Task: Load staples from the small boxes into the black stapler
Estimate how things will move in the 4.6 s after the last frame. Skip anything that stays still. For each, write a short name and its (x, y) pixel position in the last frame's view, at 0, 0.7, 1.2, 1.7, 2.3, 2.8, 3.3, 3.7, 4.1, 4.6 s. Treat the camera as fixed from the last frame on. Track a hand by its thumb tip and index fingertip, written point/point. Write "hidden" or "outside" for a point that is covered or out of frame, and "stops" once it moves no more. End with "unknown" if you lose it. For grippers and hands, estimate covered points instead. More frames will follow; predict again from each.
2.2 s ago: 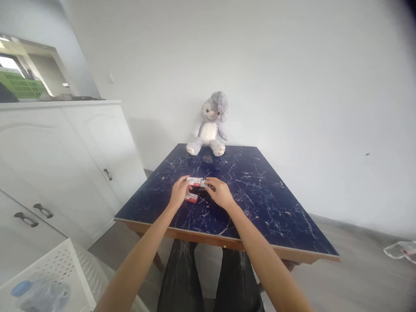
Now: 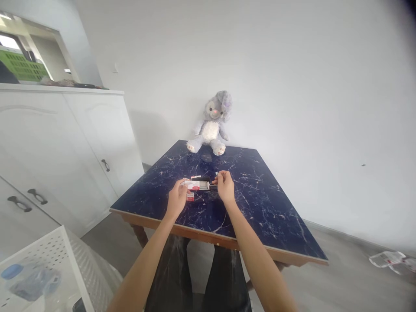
small red and white staple box: (194, 185) (195, 181) (196, 184) (203, 196) stops
silver strip of staples: (216, 174) hidden hidden (231, 175) (219, 179) (212, 184) stops
left hand: (187, 184)/(187, 180) (189, 184)/(188, 179) (195, 189)/(193, 182) (201, 195)/(201, 187) (177, 174)/(179, 171) (175, 173)/(179, 173) (177, 174)/(181, 174) stops
right hand: (218, 173)/(217, 174) (209, 179)/(207, 178) (205, 184)/(202, 182) (230, 173)/(234, 171) (218, 182)/(220, 181) (214, 186)/(214, 184) (214, 185)/(213, 183) (216, 182)/(213, 182) (215, 183)/(212, 182) (222, 178)/(221, 176)

